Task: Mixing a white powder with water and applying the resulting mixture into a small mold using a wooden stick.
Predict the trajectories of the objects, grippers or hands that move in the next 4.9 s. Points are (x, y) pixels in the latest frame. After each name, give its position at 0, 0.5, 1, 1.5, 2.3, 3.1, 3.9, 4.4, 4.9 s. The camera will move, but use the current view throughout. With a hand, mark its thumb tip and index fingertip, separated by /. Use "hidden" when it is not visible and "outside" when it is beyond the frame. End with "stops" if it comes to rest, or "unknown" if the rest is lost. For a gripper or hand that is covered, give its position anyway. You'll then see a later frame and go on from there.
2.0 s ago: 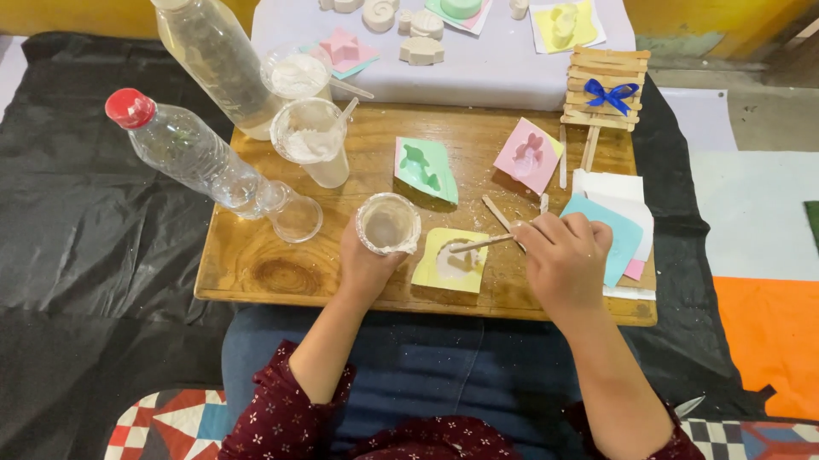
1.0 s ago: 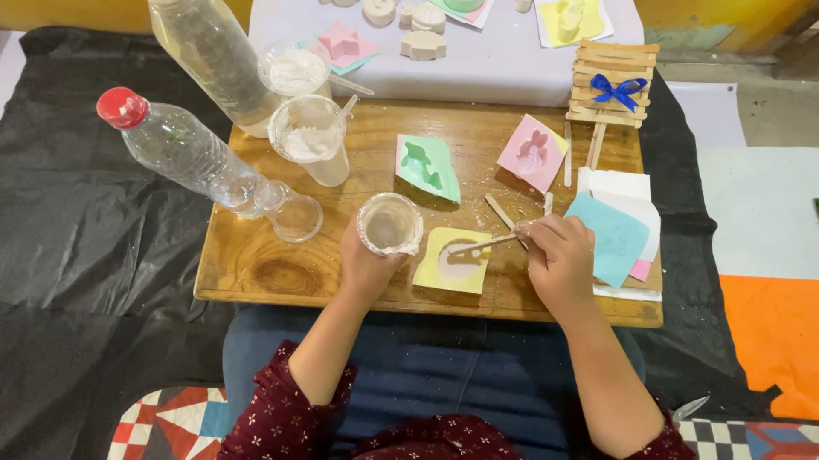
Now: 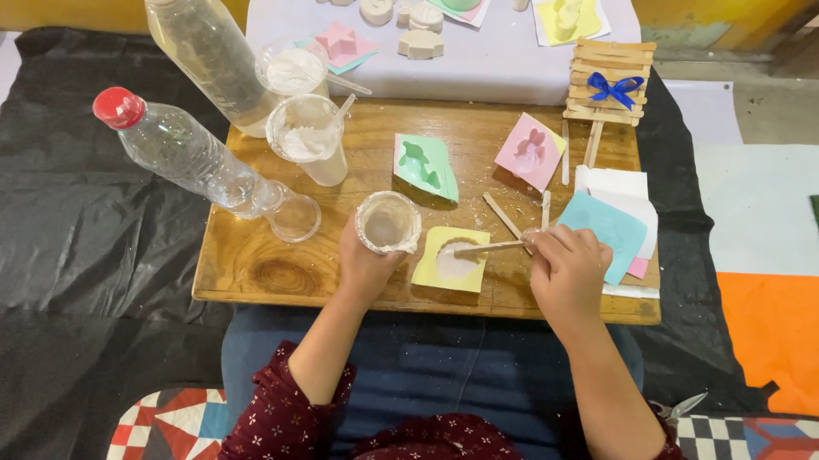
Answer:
small clear plastic mixing cup: (388, 224) (386, 223) (380, 221) (379, 224) (430, 253) (450, 233) (457, 237) (379, 217) (377, 221)
left hand: (415, 242)/(381, 212) (415, 243)/(380, 211) (414, 241)/(372, 208) (409, 244)/(370, 211) (453, 239)/(437, 219) (439, 208)/(461, 206) (442, 210)/(460, 210) (409, 232)/(375, 199) (407, 241)/(384, 223)
right hand: (539, 243)/(529, 249) (533, 237)/(518, 243) (529, 250)/(525, 264) (533, 250)/(523, 257) (455, 257)/(450, 261) (510, 235)/(512, 247) (541, 244)/(531, 251) (544, 247)/(524, 253) (532, 240)/(517, 250)

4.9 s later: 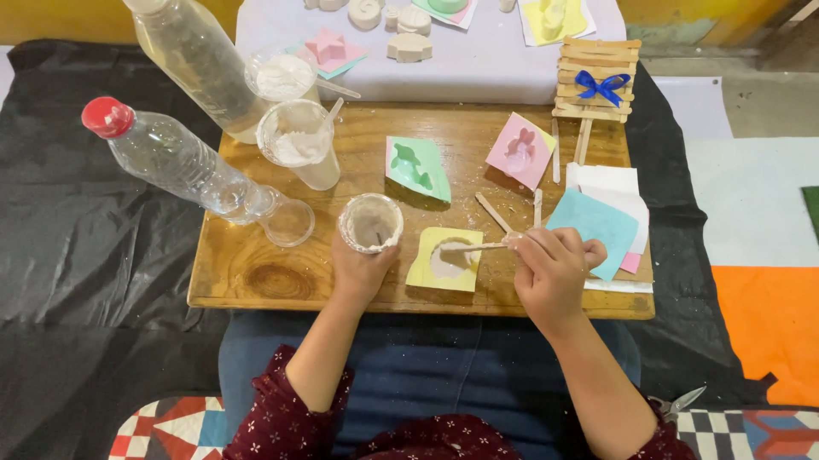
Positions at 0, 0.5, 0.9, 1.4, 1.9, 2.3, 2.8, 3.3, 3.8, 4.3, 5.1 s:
small clear plastic mixing cup: (370, 225) (371, 223) (373, 223) (375, 231) (429, 258) (448, 247) (446, 230) (448, 234) (434, 231) (359, 219) (351, 216)
left hand: (400, 244)/(376, 226) (395, 244)/(370, 222) (395, 244)/(370, 218) (401, 242)/(381, 219) (449, 237)/(434, 217) (444, 219)/(443, 209) (429, 198)/(442, 199) (436, 204)/(451, 207) (423, 207)/(433, 201) (402, 227)/(366, 202) (394, 219)/(363, 204)
right hand: (523, 240)/(508, 251) (529, 246)/(513, 255) (526, 237)/(512, 248) (532, 237)/(521, 247) (460, 251)/(454, 255) (514, 243)/(499, 244) (514, 235)/(506, 243) (502, 234)/(494, 244) (523, 249)/(515, 254) (538, 249)/(519, 250) (530, 241)/(513, 248)

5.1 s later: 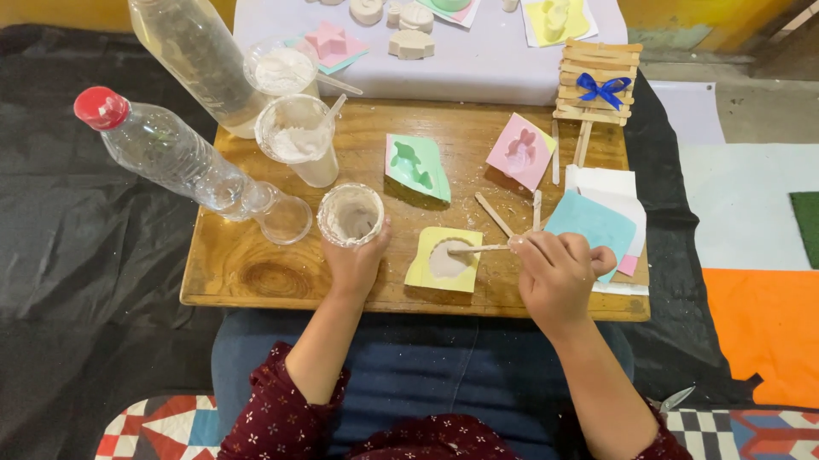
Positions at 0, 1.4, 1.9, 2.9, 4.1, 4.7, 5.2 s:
plaster-coated wooden stick: (482, 248) (470, 262) (480, 246) (478, 256) (483, 258) (481, 254) (485, 260)
right hand: (532, 244)/(514, 250) (523, 258)/(499, 266) (535, 247)/(516, 254) (534, 257)/(508, 262) (525, 253)/(516, 263) (518, 252)/(511, 260) (524, 263)/(519, 270)

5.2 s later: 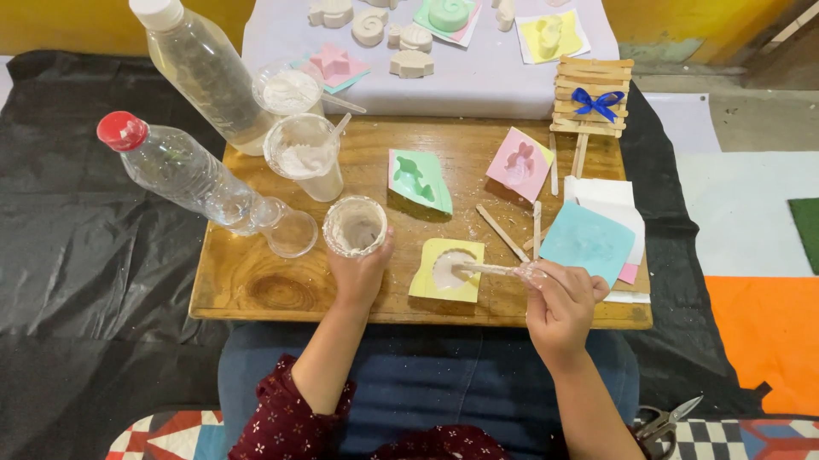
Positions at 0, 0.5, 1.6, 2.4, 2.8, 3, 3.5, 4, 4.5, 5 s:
small clear plastic mixing cup: (356, 227) (363, 231) (431, 252) (455, 246) (453, 241) (454, 239) (432, 224) (372, 242) (369, 223) (371, 225)
plaster-coated wooden stick: (489, 268) (485, 261) hidden hidden (474, 259) (477, 259) (489, 264) stops
left hand: (394, 234)/(368, 220) (401, 242)/(377, 226) (442, 217)/(427, 212) (447, 212)/(448, 217) (441, 209)/(449, 206) (442, 202)/(451, 203) (417, 194)/(423, 190) (414, 253)/(388, 241) (397, 242)/(359, 217) (401, 247)/(352, 217)
right hand: (527, 271)/(523, 278) (525, 267)/(521, 269) (465, 257)/(467, 262) (507, 255)/(503, 261) (499, 264)/(503, 270) (504, 263)/(505, 267) (526, 262)/(528, 268) (535, 266)/(524, 269) (533, 269)/(521, 273) (533, 267)/(526, 281)

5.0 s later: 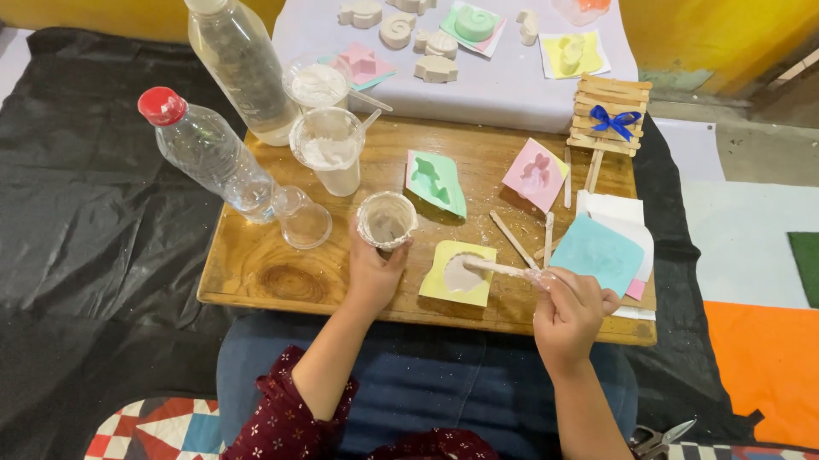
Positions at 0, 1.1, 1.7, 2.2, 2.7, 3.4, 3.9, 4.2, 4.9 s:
plaster-coated wooden stick: (499, 267) (497, 274) (500, 277) (506, 271) (500, 268) (493, 278) (491, 283) (491, 282) (497, 268)
yellow silicone mold with round cavity: (458, 272) (458, 272) (458, 272) (465, 268) (459, 263) (460, 272) (461, 274) (461, 274) (493, 285)
left hand: (414, 245)/(368, 212) (411, 245)/(371, 206) (428, 307)/(419, 288) (432, 276)/(431, 278) (427, 263)/(430, 257) (422, 284)/(419, 287) (442, 308)/(422, 297) (439, 309)/(421, 299) (418, 247)/(374, 205)
right hand: (545, 274)/(537, 287) (555, 290)/(529, 295) (545, 288)/(533, 291) (547, 285)/(536, 284) (539, 277)/(536, 282) (539, 288)/(525, 294) (533, 292)/(527, 299) (535, 291)/(523, 294) (533, 275)/(529, 280)

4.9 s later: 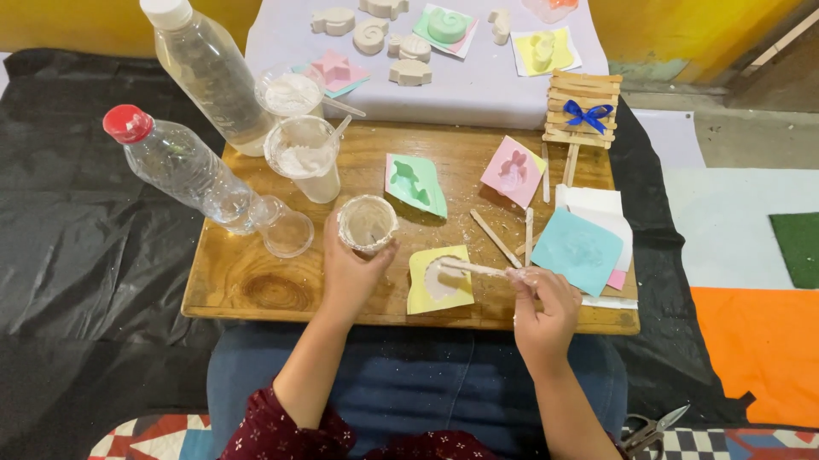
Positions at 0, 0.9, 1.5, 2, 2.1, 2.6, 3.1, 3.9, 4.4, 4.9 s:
small clear plastic mixing cup: (367, 225) (423, 275) (419, 267) (416, 268) (421, 263) (419, 264) (405, 256) (412, 255) (426, 253) (422, 253)
plaster-coated wooden stick: (477, 268) (438, 285) hidden hidden hidden (430, 265) (442, 273) (451, 266) (453, 262) (454, 276)
left hand: (399, 252)/(352, 213) (441, 260)/(424, 245) (447, 254)/(423, 239) (440, 248)/(422, 237) (442, 248)/(423, 231) (439, 250)/(419, 236) (429, 238)/(394, 226) (423, 229)/(404, 228) (415, 231)/(428, 229) (411, 226)/(416, 219)
right hand: (513, 274)/(510, 278) (459, 275)/(453, 295) (457, 263)/(451, 274) (458, 261)/(454, 268) (454, 266)/(453, 279) (448, 266)/(455, 279) (481, 276)/(475, 277) (484, 268)/(473, 266) (474, 264)/(467, 269) (483, 276)/(475, 274)

